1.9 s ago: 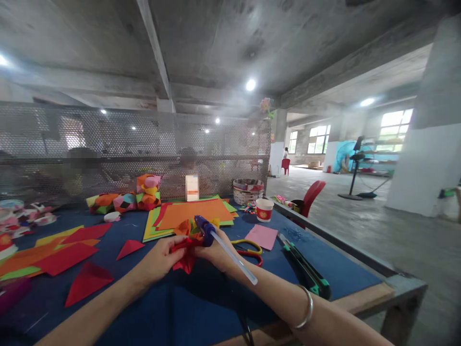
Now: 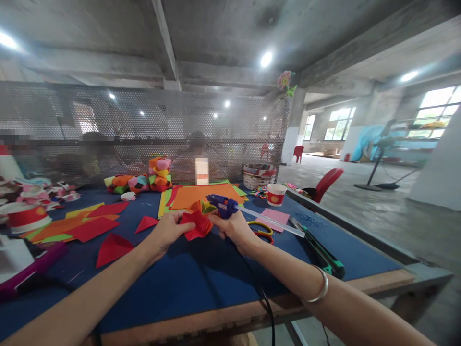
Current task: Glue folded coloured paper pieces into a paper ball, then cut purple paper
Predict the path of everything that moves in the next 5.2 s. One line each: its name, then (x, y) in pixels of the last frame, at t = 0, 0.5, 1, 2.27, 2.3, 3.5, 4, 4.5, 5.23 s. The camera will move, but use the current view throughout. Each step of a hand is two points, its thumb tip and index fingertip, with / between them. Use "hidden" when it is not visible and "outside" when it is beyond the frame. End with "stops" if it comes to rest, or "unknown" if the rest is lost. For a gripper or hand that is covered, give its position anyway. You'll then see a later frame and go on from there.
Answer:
blue hot glue gun: (224, 206) (218, 210) (216, 211) (216, 210) (216, 210) (211, 217) (215, 213) stops
left hand: (202, 226)/(200, 219) (207, 232)/(206, 230) (207, 224)/(201, 225) (205, 226)/(202, 224) (206, 226)/(203, 225) (197, 225)/(199, 228) (205, 223)/(201, 225) (209, 222)/(205, 225) (204, 226)/(201, 222)
right hand: (205, 216)/(212, 220) (203, 226)/(205, 220) (204, 226)/(208, 225) (201, 219)/(204, 224) (201, 220)/(203, 224) (203, 229)/(202, 229) (205, 222)/(204, 228) (207, 222)/(206, 225) (200, 221)/(204, 224)

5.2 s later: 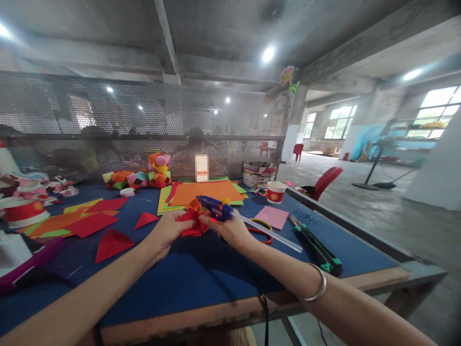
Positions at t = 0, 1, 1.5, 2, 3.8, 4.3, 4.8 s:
left hand: (203, 223)/(200, 219) (205, 226)/(202, 219) (190, 214)/(184, 209) (193, 215)/(188, 210) (191, 212)/(183, 208) (204, 223)/(204, 215) (203, 227)/(202, 221)

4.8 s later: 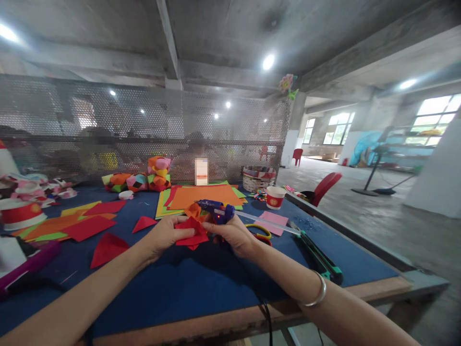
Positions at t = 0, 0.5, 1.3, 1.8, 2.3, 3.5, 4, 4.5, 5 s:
left hand: (202, 232)/(202, 226) (204, 238)/(203, 233) (203, 233)/(201, 230) (200, 231)/(202, 232) (201, 228)/(201, 229) (195, 230)/(198, 232) (194, 220)/(192, 222) (190, 221)/(188, 220) (190, 220)/(186, 222)
right hand: (197, 225)/(205, 223) (201, 229)/(205, 227) (202, 224)/(206, 227) (205, 231)/(208, 231) unknown

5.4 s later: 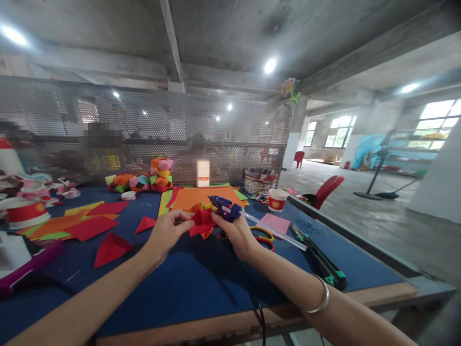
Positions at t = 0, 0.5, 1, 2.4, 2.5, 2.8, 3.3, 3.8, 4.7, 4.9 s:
blue hot glue gun: (225, 209) (225, 209) (217, 215) (215, 221) (215, 221) (215, 222) (215, 221) (216, 219) (220, 213) (219, 213)
red, orange and yellow folded paper cluster: (202, 221) (203, 222) (198, 229) (191, 222) (191, 222) (191, 222) (191, 221) (192, 219) (199, 230) (198, 234)
left hand: (197, 222)/(190, 224) (201, 227)/(194, 224) (206, 226)/(200, 227) (193, 216)/(186, 220) (194, 216)/(186, 220) (194, 217)/(189, 220) (193, 216)/(187, 220) (192, 214)/(186, 218) (211, 231)/(206, 231) (210, 236)/(205, 236)
right hand: (209, 212)/(211, 215) (209, 215)/(212, 220) (204, 222)/(205, 228) (201, 225)/(206, 231) (201, 226)/(205, 231) (202, 227)/(207, 234) (202, 226)/(207, 232) (205, 221)/(207, 229) (202, 227)/(207, 222) unknown

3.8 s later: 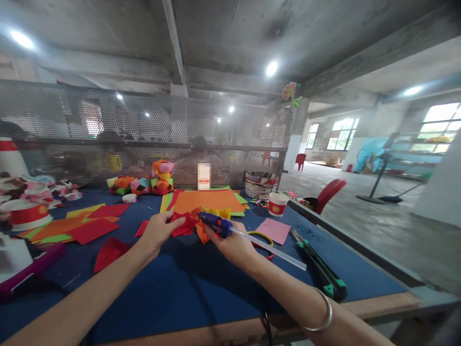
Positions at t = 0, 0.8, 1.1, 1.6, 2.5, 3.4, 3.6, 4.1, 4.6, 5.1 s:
red, orange and yellow folded paper cluster: (192, 224) (199, 236) (198, 240) (197, 240) (197, 239) (199, 235) (197, 230) stops
left hand: (193, 219)/(186, 223) (211, 237)/(206, 237) (210, 242)/(205, 242) (209, 243)/(205, 241) unknown

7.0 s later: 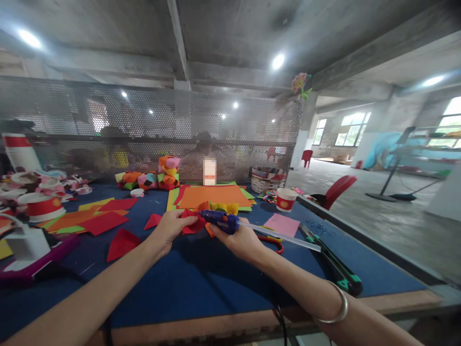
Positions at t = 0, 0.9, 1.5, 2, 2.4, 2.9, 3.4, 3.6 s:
blue hot glue gun: (223, 220) (223, 219) (231, 209) (227, 211) (223, 214) stops
red, orange and yellow folded paper cluster: (197, 220) (197, 219) (200, 220) (203, 229) stops
left hand: (205, 218)/(198, 218) (200, 216)/(197, 214) (208, 221)/(202, 218) (215, 235)/(211, 234) (215, 237)/(210, 236) (211, 239)/(213, 237) (209, 234)/(207, 234) (209, 235)/(207, 236)
right hand: (209, 226)/(211, 231) (210, 225)/(210, 229) (214, 216)/(215, 215) unknown

